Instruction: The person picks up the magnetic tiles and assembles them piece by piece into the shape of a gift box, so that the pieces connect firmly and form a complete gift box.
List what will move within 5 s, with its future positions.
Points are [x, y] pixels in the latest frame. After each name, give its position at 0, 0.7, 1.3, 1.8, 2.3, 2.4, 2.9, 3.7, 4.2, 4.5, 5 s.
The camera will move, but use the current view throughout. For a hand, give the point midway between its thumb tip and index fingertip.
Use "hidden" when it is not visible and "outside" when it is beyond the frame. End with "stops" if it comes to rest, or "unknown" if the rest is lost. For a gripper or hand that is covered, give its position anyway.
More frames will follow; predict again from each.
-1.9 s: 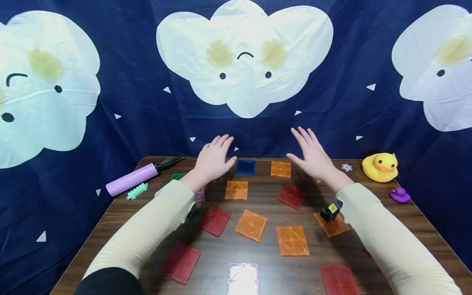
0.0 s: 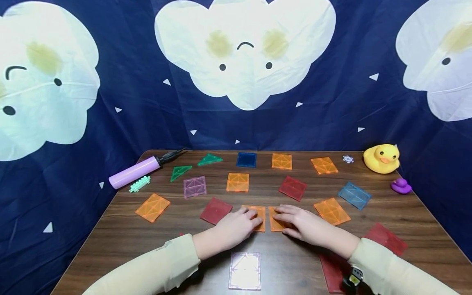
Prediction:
red square magnetic tile: [293, 188] [293, 188] [291, 187] [287, 187] [275, 194] stops
orange square magnetic tile: [237, 182] [237, 182] [237, 182] [237, 182] [237, 182] [237, 182] [237, 182] [237, 181] [243, 187] [248, 191] [252, 193]
left hand: [253, 225] [257, 226] [264, 233] stops
right hand: [272, 225] [268, 223] [283, 192] [281, 194] [272, 200] [271, 201] [264, 197] [236, 192] [244, 197] [249, 201] [255, 202]

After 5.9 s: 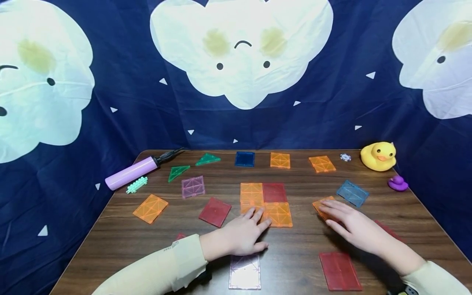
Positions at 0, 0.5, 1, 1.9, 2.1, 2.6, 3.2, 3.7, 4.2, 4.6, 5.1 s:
orange square magnetic tile: [329, 209] [322, 205] [302, 194] [297, 192] stops
red square magnetic tile: [340, 271] [340, 271] [340, 271] [340, 271] [340, 271] [337, 265] [309, 224] [302, 215] hidden hidden hidden
left hand: [265, 233] [265, 233] [265, 233] [265, 234] [265, 234] [266, 233] [266, 234] [266, 234] [263, 229] [225, 215] [218, 226]
right hand: [316, 216] [313, 213] [294, 201] [307, 230] [320, 260] [326, 273] [298, 229] [292, 219] [277, 213] unknown

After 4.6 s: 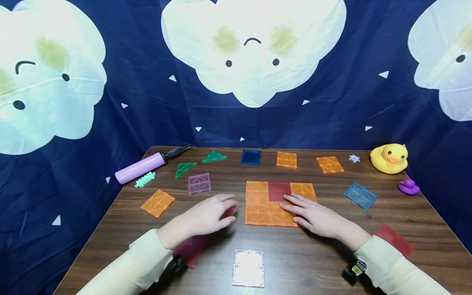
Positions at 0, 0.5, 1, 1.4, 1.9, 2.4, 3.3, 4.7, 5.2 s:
purple square magnetic tile: [199, 184] [199, 184] [199, 184] [199, 184] [206, 183] [224, 187] [233, 189] stops
orange square magnetic tile: [287, 160] [287, 160] [287, 160] [287, 160] [287, 160] [287, 160] [287, 160] [278, 167] [274, 172]
left hand: [230, 212] [223, 223] [231, 227] [212, 196] [211, 195] [229, 199] [244, 212] unknown

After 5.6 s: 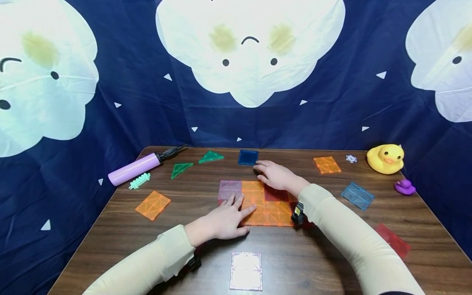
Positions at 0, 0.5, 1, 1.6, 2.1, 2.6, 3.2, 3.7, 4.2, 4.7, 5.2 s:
dark blue square magnetic tile: [249, 157] [249, 159] [250, 169] stops
purple square magnetic tile: [246, 270] [246, 270] [246, 270] [246, 270] [246, 270] [247, 270] [252, 258] [255, 238] stops
right hand: [250, 173] [246, 170] [249, 180] [253, 184] [259, 219] [253, 285] [256, 275] [256, 256] [259, 249] [343, 229] [379, 258]

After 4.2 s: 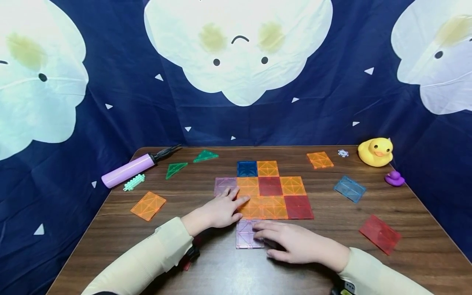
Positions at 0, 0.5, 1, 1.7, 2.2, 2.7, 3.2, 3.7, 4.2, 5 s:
red square magnetic tile: [381, 234] [379, 234] [378, 234] [314, 248] [286, 241] [277, 232] stops
right hand: [255, 244] [336, 221] [371, 249] [309, 258] [279, 251] [269, 241] [273, 230] [303, 187] [302, 185] [292, 178]

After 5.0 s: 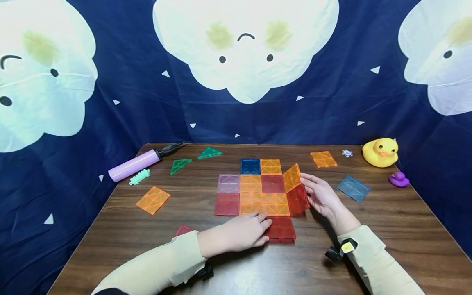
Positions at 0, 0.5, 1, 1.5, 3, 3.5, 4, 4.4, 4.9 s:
red square magnetic tile: [227, 204] [227, 204] [227, 204] [227, 204] [227, 204] [227, 201] [232, 198] [236, 197] [236, 197]
purple square magnetic tile: [229, 184] [229, 184] [229, 184] [229, 184] [229, 184] [228, 181] [232, 177] [237, 176] [237, 176]
red square magnetic tile: [280, 228] [281, 222] [280, 213] stops
left hand: [264, 231] [265, 229] [263, 214] [263, 208] [206, 184] [204, 183] [219, 179] [227, 181] [228, 193]
right hand: [294, 177] [290, 179] [289, 178] [285, 179] stops

